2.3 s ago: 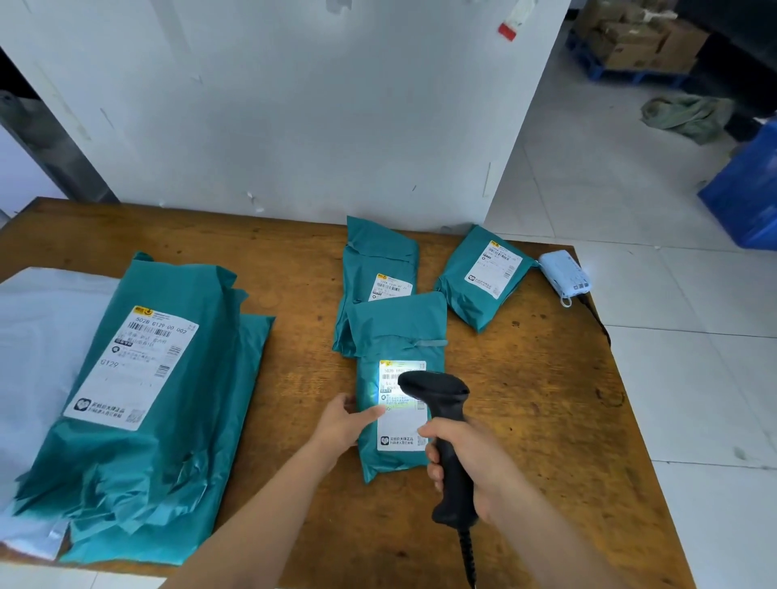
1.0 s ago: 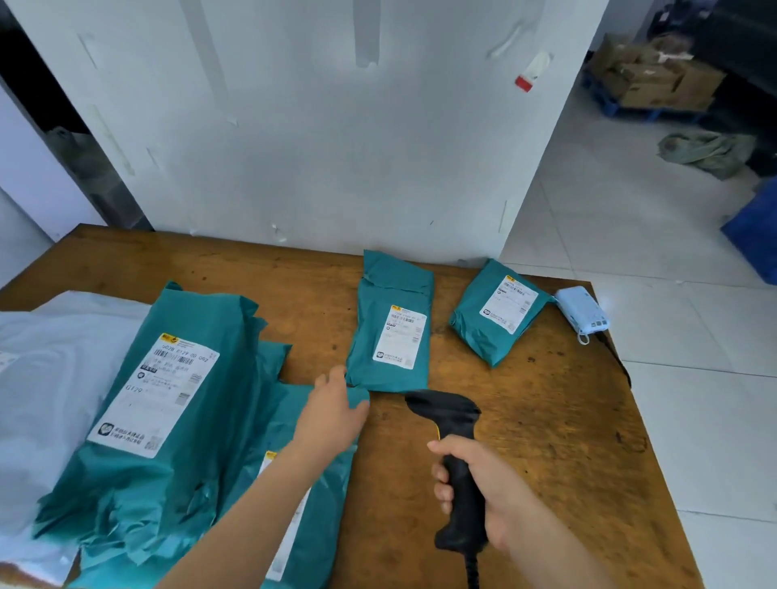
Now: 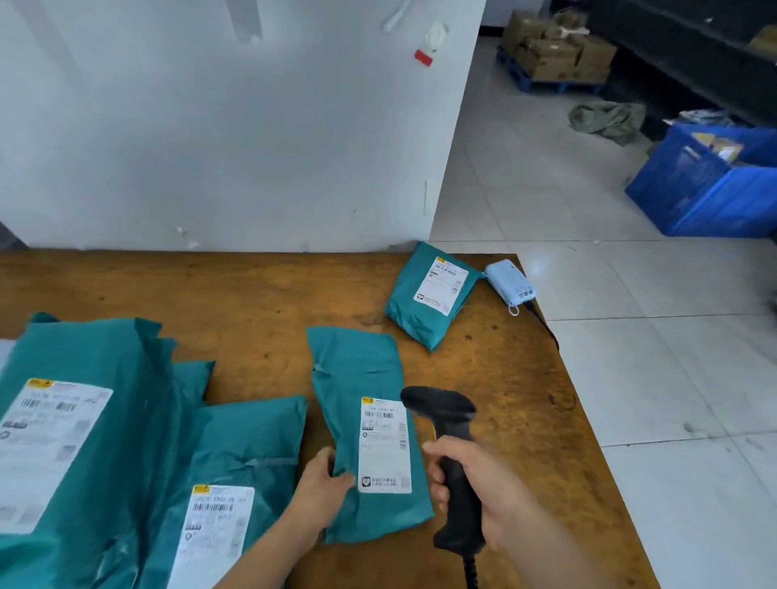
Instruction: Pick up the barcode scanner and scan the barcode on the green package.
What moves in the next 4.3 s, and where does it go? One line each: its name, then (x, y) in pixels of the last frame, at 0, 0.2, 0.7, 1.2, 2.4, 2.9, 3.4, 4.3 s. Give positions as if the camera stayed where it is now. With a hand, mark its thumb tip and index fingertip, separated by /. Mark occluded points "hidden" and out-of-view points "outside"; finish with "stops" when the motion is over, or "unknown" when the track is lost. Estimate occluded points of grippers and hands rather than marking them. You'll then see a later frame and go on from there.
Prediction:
black barcode scanner: (455, 461) (449, 470) (501, 415) (513, 398) (424, 474) (433, 475) (404, 468) (442, 484)
small green mailer package: (432, 294) (432, 294) (433, 292) (433, 295) (354, 443) (358, 433) (223, 500) (214, 499)
left hand: (354, 477)/(356, 459) (348, 455)/(323, 428) (404, 301)/(379, 305) (406, 302)/(402, 302) (340, 495)/(335, 470) (340, 451)/(340, 442) (165, 559)/(140, 549) (343, 444)/(343, 437)
right hand: (419, 449)/(435, 466) (412, 459)/(420, 469) (467, 400)/(476, 401) (482, 381)/(488, 386) (385, 461)/(400, 468) (395, 461)/(404, 476) (366, 457)/(378, 461) (408, 468)/(415, 475)

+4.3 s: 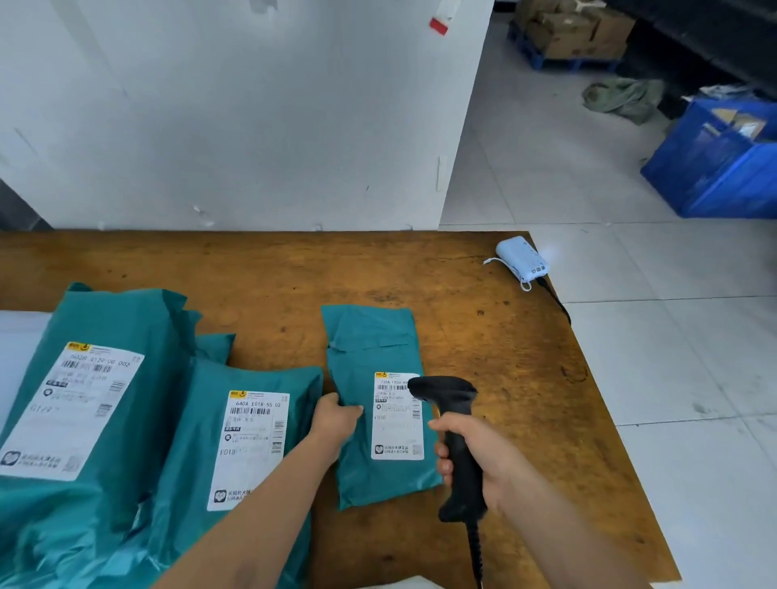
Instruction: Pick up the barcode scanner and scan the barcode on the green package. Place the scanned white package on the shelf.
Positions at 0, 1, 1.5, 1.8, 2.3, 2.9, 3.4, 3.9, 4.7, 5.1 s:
black barcode scanner: (458, 442) (460, 439) (465, 431) (442, 422) (432, 417) stops
long green mailer package: (381, 404) (385, 401) (280, 386) (236, 440) stops
left hand: (360, 411)/(359, 405) (349, 415)/(360, 375) (195, 441)/(227, 391) (183, 486)/(172, 439) (265, 467)/(237, 408) (229, 457)/(246, 416) outside outside outside outside
right hand: (425, 427)/(432, 434) (425, 424)/(428, 431) (432, 420)/(436, 425) (411, 419)/(431, 407) (420, 434)/(456, 398) (348, 478)/(354, 449) (95, 585)/(110, 527) outside outside outside

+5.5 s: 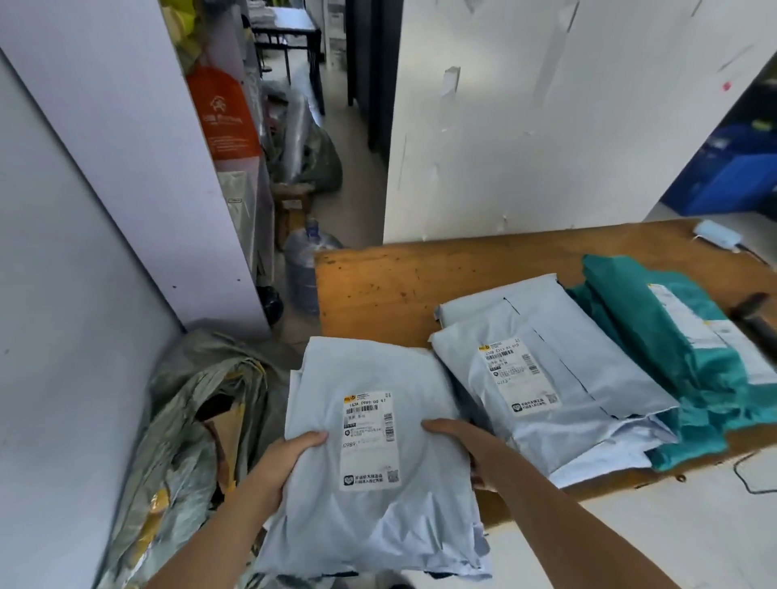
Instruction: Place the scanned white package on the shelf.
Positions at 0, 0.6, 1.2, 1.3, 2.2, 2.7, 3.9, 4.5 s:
stack of white mailer packages: (374, 455) (385, 217) outside outside outside outside outside (774, 29)
left hand: (337, 441)/(334, 440) (343, 196)/(334, 167) outside outside outside outside outside outside
right hand: (417, 428)/(437, 437) (448, 226)/(453, 228) outside unknown

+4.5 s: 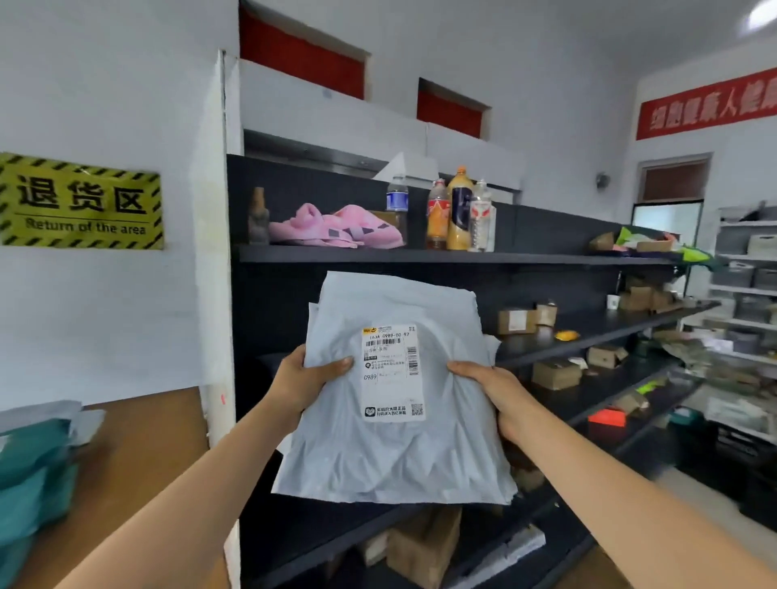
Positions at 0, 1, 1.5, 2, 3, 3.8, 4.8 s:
stack of white mailer packages: (395, 389) (325, 360) (345, 360) stops
left hand: (354, 361)/(343, 352) (285, 333)/(269, 342) (314, 369)/(314, 368) (139, 488)/(103, 476) unknown
right hand: (439, 363)/(450, 364) (356, 327)/(352, 338) (387, 351)/(387, 356) (275, 451)/(272, 445) unknown

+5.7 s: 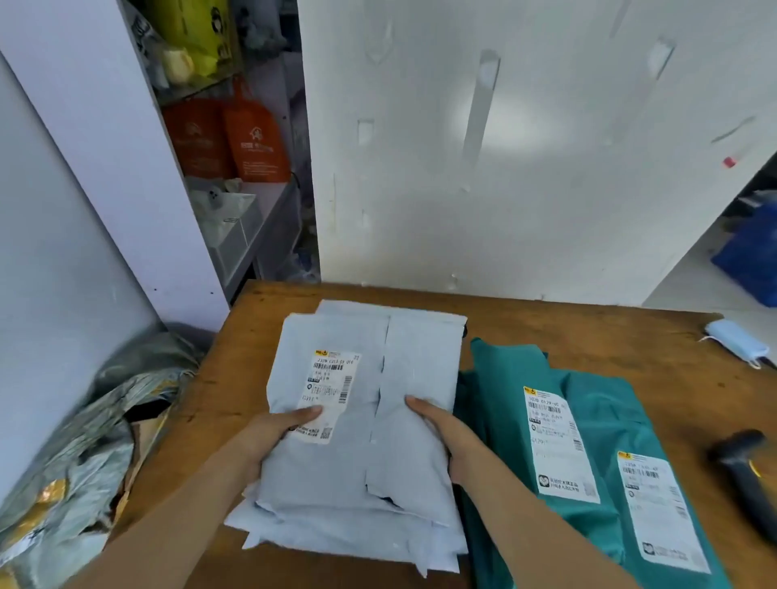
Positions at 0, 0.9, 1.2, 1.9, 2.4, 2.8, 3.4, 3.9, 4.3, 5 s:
stack of white mailer packages: (362, 431) outside hidden hidden outside outside outside outside (657, 89) (563, 96)
left hand: (330, 417)/(327, 422) outside unknown
right hand: (397, 400)/(398, 413) outside unknown

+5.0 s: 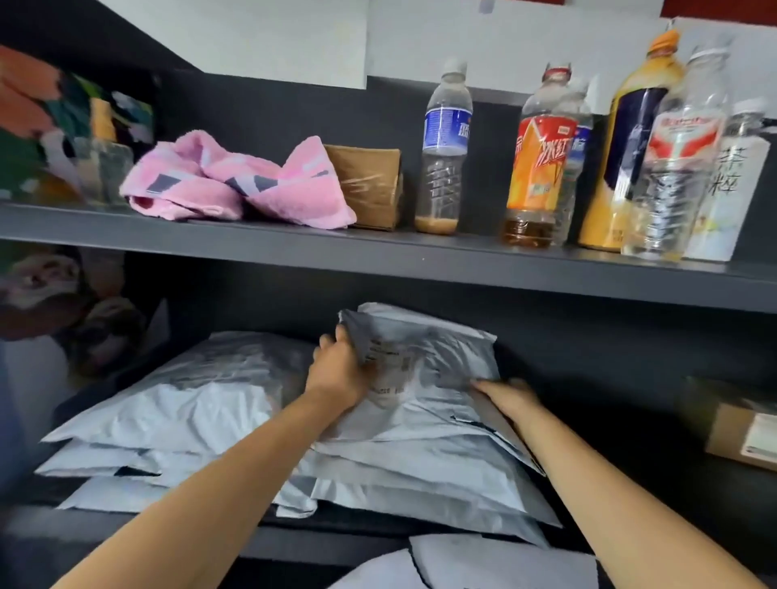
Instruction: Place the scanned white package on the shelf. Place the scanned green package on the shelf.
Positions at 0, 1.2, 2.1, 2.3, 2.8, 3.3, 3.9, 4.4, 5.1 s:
stack of large green packages: hidden (45, 397) (45, 397) (45, 397) (45, 397) (45, 397) (25, 405) (48, 407) outside
right hand: (464, 381)/(485, 391) outside outside outside outside outside (25, 382)/(43, 390) (40, 388)/(65, 406) outside

